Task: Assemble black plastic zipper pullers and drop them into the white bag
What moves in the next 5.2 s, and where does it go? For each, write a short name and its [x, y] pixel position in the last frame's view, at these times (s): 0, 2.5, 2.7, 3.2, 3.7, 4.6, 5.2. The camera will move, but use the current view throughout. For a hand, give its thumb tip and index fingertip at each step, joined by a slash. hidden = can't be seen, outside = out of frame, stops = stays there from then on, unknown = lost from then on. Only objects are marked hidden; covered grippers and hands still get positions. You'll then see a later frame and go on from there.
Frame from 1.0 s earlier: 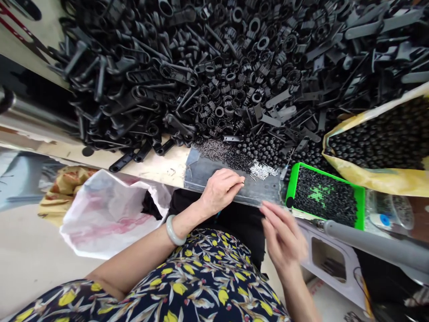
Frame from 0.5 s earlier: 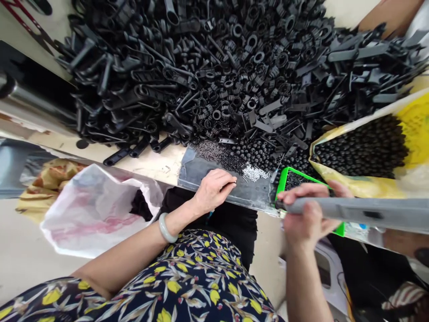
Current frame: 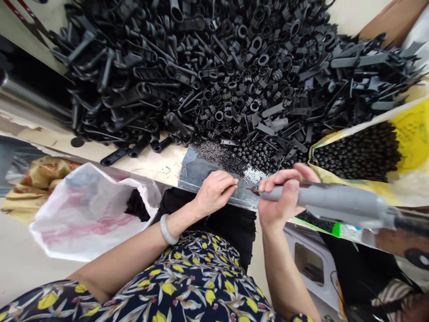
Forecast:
grey electric screwdriver: [328, 201] [352, 228] stops
left hand: [237, 186]/[239, 186] [202, 159]/[203, 163] [211, 163]/[209, 167] [213, 163]/[213, 165] [214, 160]/[212, 163] [229, 176]/[224, 174] [230, 177]/[225, 171]
right hand: [292, 179]/[298, 173] [250, 182]/[250, 179] [236, 167]/[236, 169] [224, 167]/[225, 167] [224, 169]/[225, 172] [228, 178]/[226, 174] [232, 176]/[233, 167]

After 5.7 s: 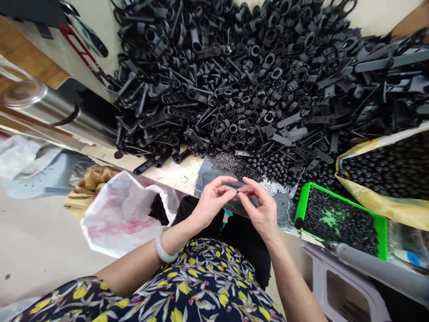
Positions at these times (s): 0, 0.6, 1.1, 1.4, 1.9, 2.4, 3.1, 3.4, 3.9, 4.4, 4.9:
left hand: [239, 192]/[236, 182] [239, 194]/[237, 178] [239, 195]/[234, 173] [238, 194]/[232, 171] [237, 194]/[231, 173] [240, 190]/[235, 172] [238, 192]/[233, 173] [198, 154]/[206, 148] [203, 143]/[203, 148] [193, 145]/[199, 151] [219, 164]/[217, 165]
right hand: [242, 195]/[244, 179] [243, 198]/[245, 180] [243, 194]/[263, 172] [242, 196]/[263, 175] [242, 196]/[261, 175] [242, 197]/[246, 184] [241, 196]/[241, 193] [243, 196]/[243, 192] stops

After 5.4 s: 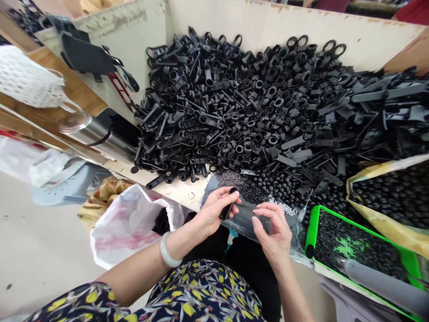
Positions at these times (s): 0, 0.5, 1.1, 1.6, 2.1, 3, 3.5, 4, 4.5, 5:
black zipper puller body: [228, 205] [237, 210] [237, 215] [240, 214] [239, 214] stops
left hand: [242, 192]/[236, 190] [248, 219]/[243, 200] [244, 223]/[242, 200] [242, 220]/[241, 198] [246, 223]/[243, 200] [243, 225]/[240, 201] [242, 226]/[239, 201] [240, 224]/[238, 200] [239, 224]/[238, 200] [239, 227]/[239, 199]
right hand: [255, 216]/[255, 212] [251, 219]/[252, 216] [245, 220]/[244, 217] [246, 222]/[246, 217] [247, 219]/[245, 214] [244, 218]/[241, 216] stops

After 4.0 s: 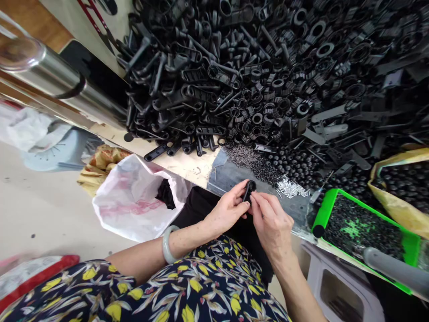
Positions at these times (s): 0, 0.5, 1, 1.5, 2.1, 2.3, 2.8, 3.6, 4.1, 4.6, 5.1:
black zipper puller body: [248, 192] [247, 192] [248, 192] [248, 192] [249, 195] [255, 187] [258, 175] [270, 159] [256, 179] [254, 180] [259, 183]
left hand: [252, 204]/[250, 179] [251, 204]/[250, 179] [250, 207]/[250, 178] [252, 209]/[252, 180] [255, 206]/[256, 187] [263, 192]/[261, 188] [273, 175]/[263, 168] [287, 154]/[272, 151] [267, 175]/[257, 171] [264, 179]/[253, 170] [271, 181]/[261, 173]
right hand: [254, 200]/[251, 194] [254, 198]/[252, 194] [256, 199]/[252, 196] [259, 204]/[251, 201] [291, 200]/[281, 190] [349, 169]/[341, 160] [313, 140]/[314, 138] [382, 130]/[397, 105] [410, 86]/outside [355, 96]/[376, 68] [302, 124]/[299, 110]

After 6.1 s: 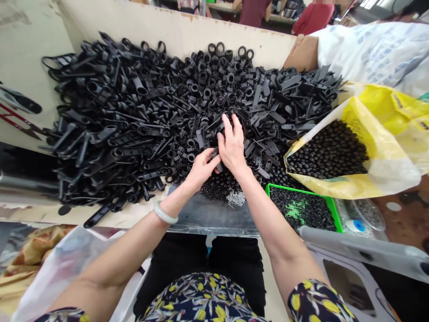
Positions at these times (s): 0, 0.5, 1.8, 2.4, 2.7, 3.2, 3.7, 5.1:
black zipper puller body: [213, 156] [213, 166] [199, 214] [195, 215] [195, 217] [204, 225] [189, 216] [203, 219]
flat black puller cover plate: hidden [270, 149] [203, 232] [196, 234] hidden hidden hidden hidden
left hand: [224, 156]/[223, 155] [221, 155]/[224, 162] [201, 219]/[202, 211] [197, 214]/[200, 214] [198, 217]/[203, 214] [205, 238]/[210, 231] [194, 219]/[201, 211] [205, 237]/[211, 214]
right hand: [222, 133]/[224, 116] [246, 145]/[246, 133] [202, 232]/[208, 228] [204, 231]/[212, 228] [212, 222]/[217, 212] [199, 226]/[200, 202] [194, 242]/[203, 202] [194, 230]/[195, 234]

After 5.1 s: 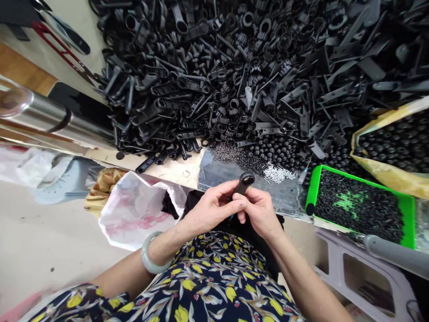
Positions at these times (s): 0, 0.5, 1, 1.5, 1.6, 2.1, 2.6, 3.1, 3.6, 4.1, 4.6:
left hand: [250, 205]/[253, 184] [234, 184]/[237, 163] [230, 187]/[243, 175] [246, 159]/[251, 154] [252, 155]/[253, 152] [256, 185]/[260, 182] [255, 186]/[258, 185] [252, 189]/[262, 185] [257, 189]/[260, 186] stops
right hand: [234, 195]/[232, 199] [242, 188]/[236, 180] [255, 190]/[244, 178] [288, 177]/[285, 175] [283, 185]/[279, 184] [270, 182]/[269, 184] [268, 186]/[265, 187] [263, 188]/[258, 189] [263, 187]/[258, 187] [266, 188]/[265, 190] [261, 189]/[259, 189]

